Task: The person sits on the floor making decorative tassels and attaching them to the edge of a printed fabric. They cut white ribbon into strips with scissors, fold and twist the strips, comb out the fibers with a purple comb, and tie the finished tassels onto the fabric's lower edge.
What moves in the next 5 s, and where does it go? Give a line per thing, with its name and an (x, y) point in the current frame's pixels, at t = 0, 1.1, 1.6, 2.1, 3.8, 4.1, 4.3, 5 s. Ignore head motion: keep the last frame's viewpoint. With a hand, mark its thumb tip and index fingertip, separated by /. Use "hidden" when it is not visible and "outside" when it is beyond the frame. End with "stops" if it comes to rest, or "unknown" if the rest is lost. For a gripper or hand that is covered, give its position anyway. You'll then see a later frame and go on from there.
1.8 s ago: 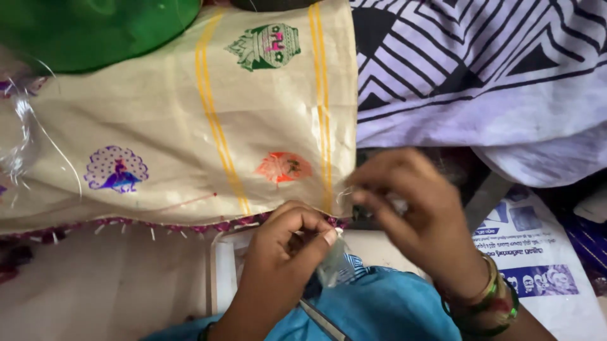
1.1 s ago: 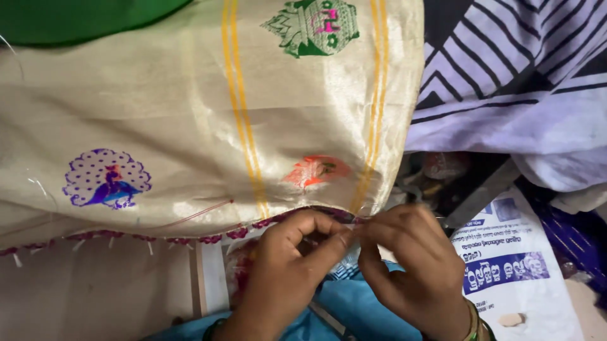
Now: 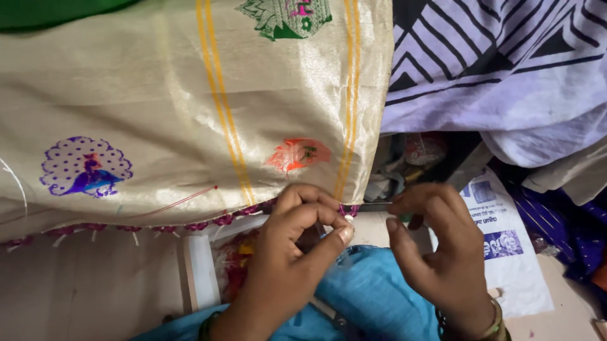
steel scissors with black handles: (330, 314) (330, 314) (330, 314) (330, 314) hidden (411, 280) (410, 302) outside
white tassel thread bundle: (347, 224) (340, 205) (334, 201) (342, 230) (325, 224) (330, 228) (322, 245) (320, 264)
left hand: (347, 232)/(343, 231) (336, 211)/(335, 204) (318, 195)/(319, 191) (335, 248)/(329, 245) (309, 229)/(306, 232) (318, 234)/(314, 234) (320, 222)/(319, 218) (350, 214)/(359, 204)
right hand: (388, 224)/(393, 211) (359, 217)/(360, 209) (375, 204)/(381, 205) (370, 262)/(372, 257) unknown

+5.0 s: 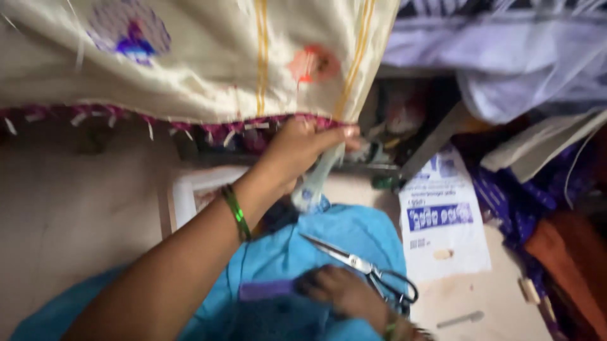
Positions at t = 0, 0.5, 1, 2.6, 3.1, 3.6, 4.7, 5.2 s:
steel scissors with black handles: (360, 264) (360, 264) (360, 264) (360, 264) (360, 264) (410, 240) (377, 169) (388, 188)
purple comb: (280, 289) (355, 161) (357, 167) hidden hidden hidden hidden hidden
white tassel thread bundle: (318, 178) (309, 181) (315, 183) (330, 141) (321, 170) (323, 157) (319, 170) (304, 190)
left hand: (349, 131)/(355, 129) (343, 133)/(349, 144) (342, 134)/(347, 143) (335, 146)/(336, 156) (349, 140)/(332, 118) (332, 144)/(339, 150) (326, 159)/(333, 162) (314, 157)/(319, 161)
right hand: (325, 299)/(306, 286) (406, 182)/(387, 158) (402, 181)/(389, 156) unknown

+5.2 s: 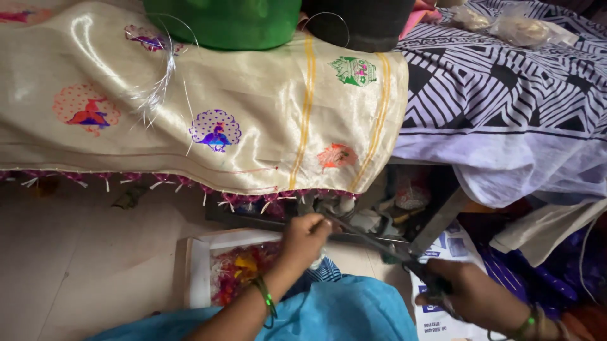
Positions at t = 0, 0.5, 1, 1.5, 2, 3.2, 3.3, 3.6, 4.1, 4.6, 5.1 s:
steel scissors with black handles: (396, 256) (359, 340) outside outside stops
purple comb: hidden outside outside outside outside outside outside outside outside outside (410, 294)
white tassel thread bundle: (319, 254) (325, 244) (290, 249) (291, 270) hidden (371, 282) (372, 279) (380, 287) (392, 298) (401, 306) (375, 314)
left hand: (329, 224)/(333, 228) (338, 215)/(347, 222) (295, 211)/(309, 217) (248, 237)/(259, 236) (277, 280)/(287, 253) (295, 285)/(298, 265) (320, 283)/(325, 266) (340, 278)/(345, 271) (391, 254)/(390, 245) (374, 312)/(373, 309) (338, 330)/(338, 332)
right hand: (416, 305)/(420, 279) outside (318, 305)/(306, 294) (333, 279)/(332, 283) (296, 283)/(290, 270) (397, 261)/(395, 257) (372, 269)/(374, 263) (365, 273)/(372, 263) outside outside (419, 333)/(420, 331)

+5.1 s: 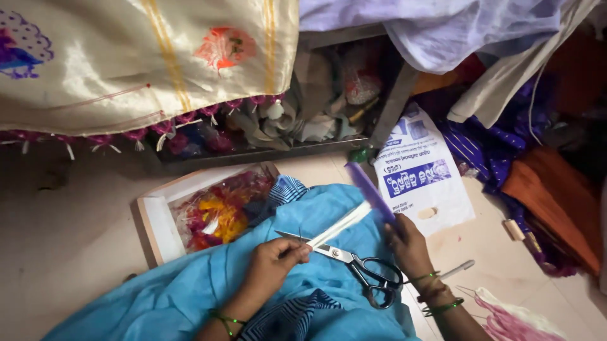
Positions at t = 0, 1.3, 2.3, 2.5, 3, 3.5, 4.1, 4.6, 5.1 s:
purple comb: (373, 196) (379, 214) (308, 242) stops
white tassel thread bundle: (340, 225) (311, 229) (283, 173) (317, 145) (283, 166) (278, 186) (258, 164) (263, 149) (262, 131)
left hand: (306, 251)/(307, 252) (268, 243)/(273, 242) (282, 204)/(284, 202) (263, 200)/(264, 209) (262, 116)/(266, 114) (264, 120)/(263, 107) (269, 120)/(265, 101) (265, 113)/(282, 112) (258, 110)/(279, 109)
right hand: (387, 228)/(388, 226) (404, 242)/(406, 232) (308, 137)/(302, 138) (400, 51)/(393, 55) (288, 150)/(287, 140) (285, 143)/(284, 134) (271, 127)/(267, 108) (290, 95)/(289, 89) (322, 48)/(329, 30)

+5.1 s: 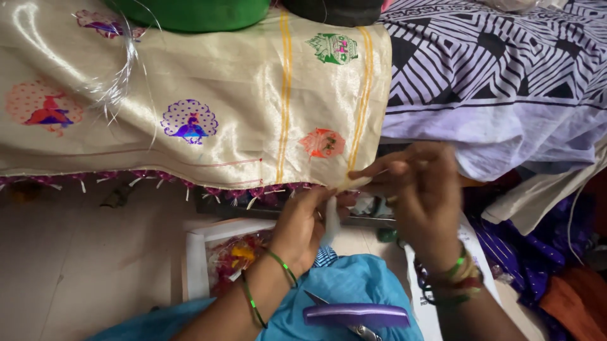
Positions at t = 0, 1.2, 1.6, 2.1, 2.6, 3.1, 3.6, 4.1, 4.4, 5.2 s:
white tassel thread bundle: (334, 207) (327, 241) (339, 211) (329, 228) (331, 218) (326, 237) (328, 247) (334, 237) (339, 235) (327, 245)
left hand: (329, 187)/(345, 188) (329, 212)/(332, 204) (326, 213)/(333, 201) (323, 209)/(323, 203) (331, 215)/(337, 215) (314, 226)/(312, 222) (333, 207)/(330, 207) (337, 196)/(341, 206) (335, 194)/(342, 202) (332, 210)/(338, 206)
right hand: (401, 163)/(408, 151) (347, 295)/(337, 290) (360, 209)/(350, 207) (321, 252)/(329, 254) (334, 249)/(344, 239) (343, 207)/(331, 222) (338, 219)/(326, 228) (338, 243)/(322, 251) (345, 253)/(331, 270) (319, 281)/(310, 300)

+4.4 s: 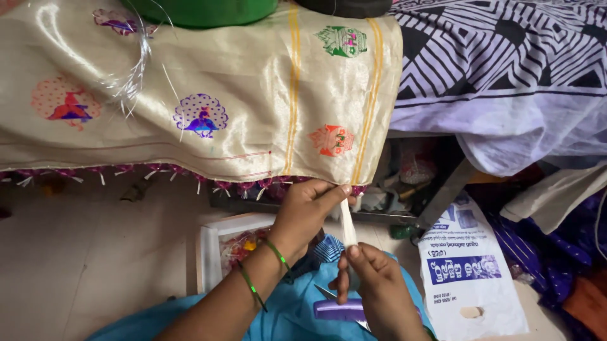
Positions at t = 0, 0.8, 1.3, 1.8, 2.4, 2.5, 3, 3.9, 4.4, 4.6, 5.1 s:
purple comb: (343, 310) (343, 310) (343, 310) (343, 310) (344, 311) (343, 311) (413, 210) (406, 211) (400, 223) (395, 250) (367, 332)
white tassel thread bundle: (348, 230) (336, 240) (342, 213) (344, 215) (345, 231) (333, 230) (338, 234) (331, 232) (327, 235) (334, 223) (337, 207)
left hand: (345, 189)/(353, 197) (341, 205)/(347, 201) (340, 209)/(351, 214) (338, 201)/(339, 200) (352, 199)/(360, 206) (352, 197)/(359, 207) (346, 194)/(355, 203) (342, 192)/(348, 198) (344, 193)/(350, 200) (343, 194)/(351, 203) (340, 214)/(346, 217)
right hand: (354, 249)/(340, 265) (328, 276)/(318, 294) (354, 221)/(354, 209) (352, 209)/(336, 217) (364, 298)/(359, 289) (362, 318)/(357, 301) (405, 232)/(382, 204) (388, 225)/(374, 206) (388, 235)/(372, 211) (382, 263)/(365, 243) (358, 249)/(355, 239)

